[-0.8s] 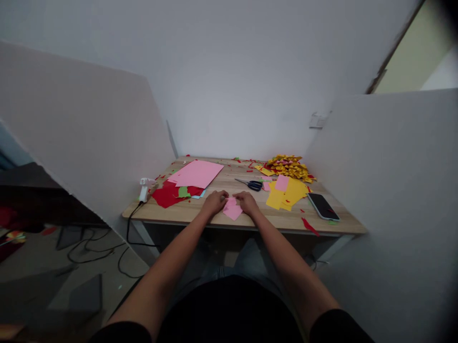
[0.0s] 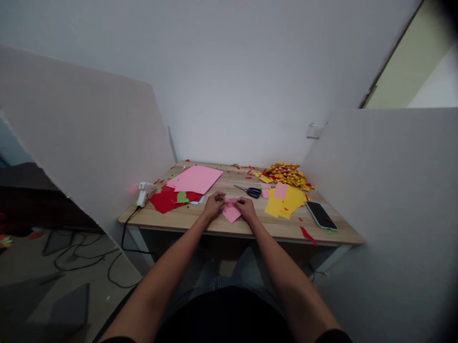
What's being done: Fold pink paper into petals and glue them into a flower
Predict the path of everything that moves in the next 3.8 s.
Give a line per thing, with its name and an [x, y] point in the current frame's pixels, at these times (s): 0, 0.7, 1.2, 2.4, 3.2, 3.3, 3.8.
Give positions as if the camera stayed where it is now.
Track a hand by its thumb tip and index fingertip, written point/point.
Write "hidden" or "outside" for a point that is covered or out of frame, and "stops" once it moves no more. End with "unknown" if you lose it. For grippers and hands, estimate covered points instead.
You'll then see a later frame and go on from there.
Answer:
small folded pink paper: [231, 211] [234, 212] [232, 205] [232, 194] [228, 194] [229, 195] [230, 190]
right hand: [231, 201]/[232, 197] [234, 199]/[234, 197] [238, 195]/[240, 192] [235, 197]/[237, 194] [230, 201]/[230, 198] [233, 199]/[233, 196] [237, 196]/[237, 194]

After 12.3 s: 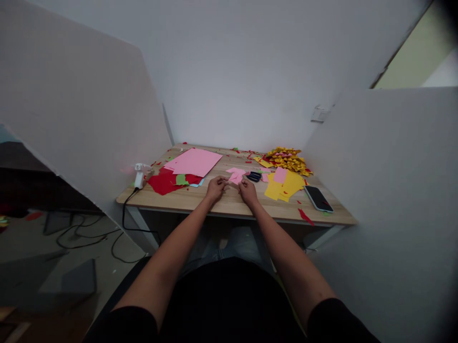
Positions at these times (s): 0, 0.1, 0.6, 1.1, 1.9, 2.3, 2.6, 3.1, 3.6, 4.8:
small folded pink paper: [237, 175] [237, 175] [231, 174] [232, 180] [232, 179] [238, 182] [235, 181] [233, 186] stops

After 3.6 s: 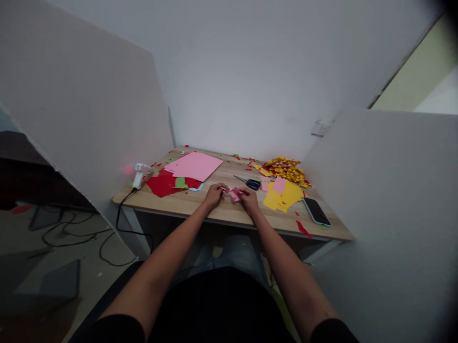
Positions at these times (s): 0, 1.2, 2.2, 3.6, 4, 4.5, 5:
small folded pink paper: [233, 193] [231, 194] [231, 171] [236, 171] [234, 169] stops
left hand: [228, 184]/[228, 183] [227, 182]/[228, 183] [230, 162]/[228, 167] [233, 171]/[232, 176] [232, 168]/[231, 173] [232, 168]/[231, 175] [231, 170]/[231, 177]
right hand: [238, 188]/[238, 185] [233, 188]/[233, 191] [231, 175]/[231, 178] [236, 173]/[236, 173] [234, 172]/[236, 177] [235, 172]/[235, 174] [234, 173]/[237, 178]

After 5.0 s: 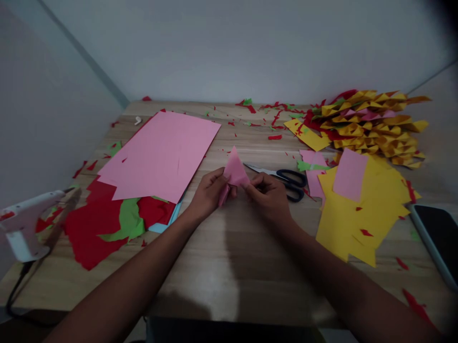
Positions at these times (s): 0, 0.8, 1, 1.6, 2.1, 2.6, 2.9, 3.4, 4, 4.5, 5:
small folded pink paper: [235, 173] [245, 195] [245, 200] [249, 193] [245, 191] [275, 231] [263, 269] [257, 280] stops
left hand: [233, 172]/[235, 186] [246, 189]/[239, 207] [244, 186]/[236, 200] [242, 182]/[243, 187] [237, 182]/[235, 185] [255, 223]/[251, 234] [248, 268]/[253, 257] [244, 285]/[253, 275] [241, 278]/[253, 263] [241, 278]/[255, 267] [241, 279]/[254, 263]
right hand: [241, 181]/[251, 190] [241, 183]/[244, 186] [246, 178]/[251, 187] [248, 176]/[254, 180] [244, 189]/[244, 189] [267, 221]/[268, 220] [262, 257]/[263, 256] [271, 292]/[254, 276] [274, 294]/[253, 277] [277, 297]/[257, 282] [283, 299]/[264, 289]

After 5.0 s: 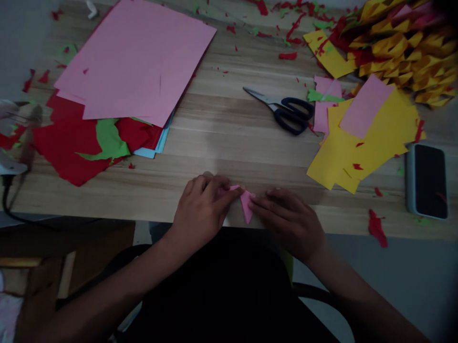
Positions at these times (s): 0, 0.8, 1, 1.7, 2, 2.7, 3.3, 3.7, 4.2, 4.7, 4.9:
small folded pink paper: [245, 203] [250, 207] [250, 209] [242, 203] [243, 204] [237, 201] [243, 205] [238, 203] [244, 206] [243, 207] [236, 206]
left hand: [229, 200]/[242, 189] [242, 192]/[245, 189] [238, 203]/[245, 196] [233, 203]/[239, 197] [232, 203]/[239, 197] [234, 204]/[241, 198] [233, 205]/[235, 200] [233, 205]/[237, 199] [231, 209]/[239, 200] [232, 209]/[238, 197] [231, 209]/[236, 193]
right hand: [264, 215]/[249, 207] [246, 199]/[251, 199] [248, 199]/[251, 203] [248, 205]/[247, 206] [246, 203]/[246, 201] [250, 213]/[241, 205] [244, 198]/[248, 200] [250, 207]/[241, 203] [259, 219]/[250, 209] [252, 219]/[246, 205] [254, 221]/[249, 208]

